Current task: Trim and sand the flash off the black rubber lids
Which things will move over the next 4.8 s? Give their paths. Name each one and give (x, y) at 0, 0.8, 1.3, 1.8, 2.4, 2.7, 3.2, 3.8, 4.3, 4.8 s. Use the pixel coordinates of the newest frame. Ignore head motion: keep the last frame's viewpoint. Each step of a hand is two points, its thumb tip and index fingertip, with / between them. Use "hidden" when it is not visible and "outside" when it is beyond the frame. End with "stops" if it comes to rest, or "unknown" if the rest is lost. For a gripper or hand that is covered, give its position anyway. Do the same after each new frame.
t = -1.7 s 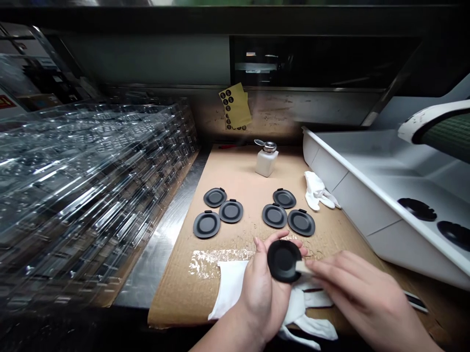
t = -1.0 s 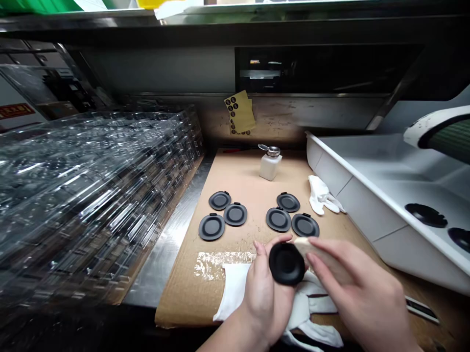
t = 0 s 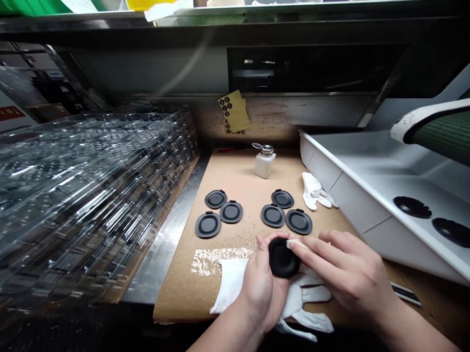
black rubber lid: (283, 257) (275, 259) (285, 260) (294, 270) (286, 259) stops
beige half-round sanding pad: (308, 254) (287, 249) (304, 232) (314, 262) (340, 237) (340, 249) (314, 265) (316, 273) (366, 288) (309, 281)
left hand: (259, 237)/(286, 237) (260, 237)/(287, 236) (263, 236)/(288, 231) (273, 238)/(298, 243) (262, 237)/(285, 231) (262, 238)/(285, 231) (266, 238)/(290, 238) (266, 239)/(289, 239) (255, 238)/(285, 237) (264, 238)/(286, 237)
right hand: (312, 260)/(293, 246) (287, 256)/(277, 242) (299, 234)/(294, 222) (309, 262)/(294, 255) (332, 238)/(323, 228) (336, 253)/(321, 238) (308, 265)/(296, 251) (315, 278)/(299, 260) (353, 295)/(354, 272) (315, 288)/(296, 270)

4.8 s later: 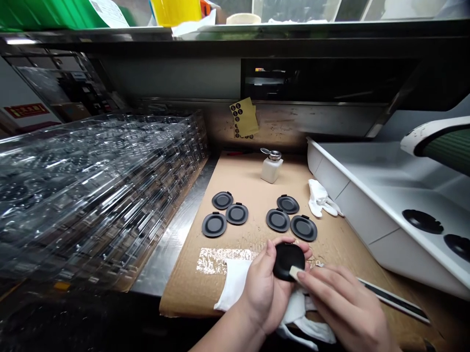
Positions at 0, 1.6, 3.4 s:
beige half-round sanding pad: (312, 285) hidden (347, 287)
left hand: (270, 240)/(291, 240) (253, 239)/(281, 234) (254, 237)/(285, 236)

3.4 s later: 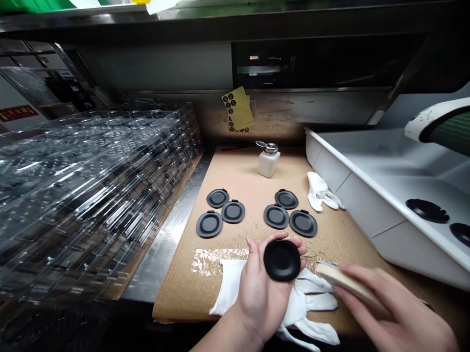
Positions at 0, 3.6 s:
black rubber lid: (282, 260) (311, 288)
beige half-round sanding pad: (351, 286) (358, 247)
left hand: (250, 237)/(283, 235) (345, 322)/(334, 270)
right hand: (341, 294)/(339, 274) (398, 304)/(382, 279)

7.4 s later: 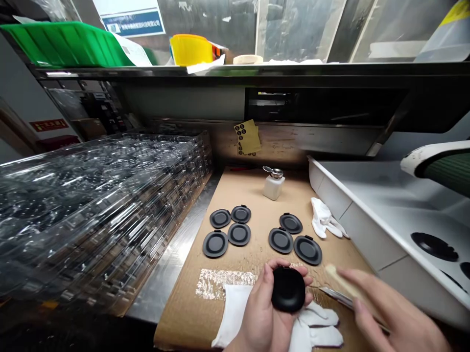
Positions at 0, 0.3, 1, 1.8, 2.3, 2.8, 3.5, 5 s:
beige half-round sanding pad: (351, 287) (340, 286) (312, 283) (310, 319) (297, 315) (303, 322) (306, 315) (348, 272)
left hand: (267, 264)/(285, 266) (271, 263)/(291, 265) (274, 266)/(291, 267) (273, 263)/(290, 265) (268, 263)/(292, 266) (261, 261)/(294, 267) (265, 262)/(294, 269) (271, 263)/(301, 263)

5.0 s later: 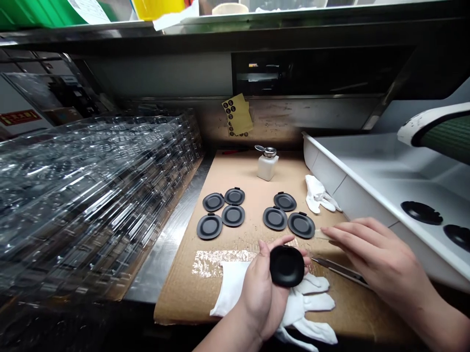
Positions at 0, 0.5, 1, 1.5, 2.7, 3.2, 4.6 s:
black rubber lid: (286, 266) (283, 261) (278, 260) (276, 259) (277, 259) (278, 259) (282, 264)
beige half-round sanding pad: (338, 242) (343, 240) (352, 252) stops
silver and black utility knife: (356, 278) (356, 278) (355, 271) (289, 269) (297, 269) (301, 273) (349, 276)
left hand: (263, 240)/(292, 238) (262, 241)/(279, 230) (255, 240)/(270, 236) (259, 245)/(270, 235) (260, 245)/(272, 237) (261, 244)/(274, 237) (258, 242)/(281, 237)
right hand: (341, 242)/(323, 230) (330, 255)/(325, 242) (344, 279)/(341, 261) (288, 275)/(281, 250) (291, 275)/(281, 253) (291, 276)/(281, 254) (338, 280)/(329, 256)

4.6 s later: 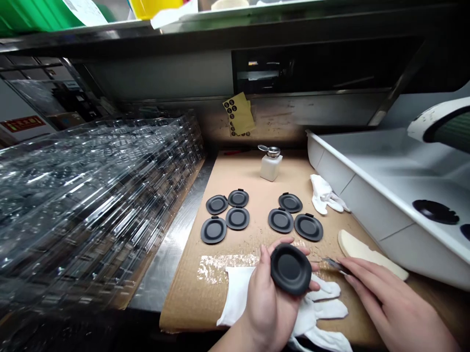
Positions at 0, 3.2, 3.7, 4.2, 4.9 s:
black rubber lid: (291, 269) (298, 227) stops
black rubber lid: hidden (307, 264) (288, 268) stops
black rubber lid: (308, 227) (308, 227) (308, 227) (325, 220) (311, 201)
left hand: (265, 246)/(290, 241) (286, 248)/(312, 244) (267, 242)/(286, 241) (268, 243)/(282, 239) (259, 243)/(285, 243)

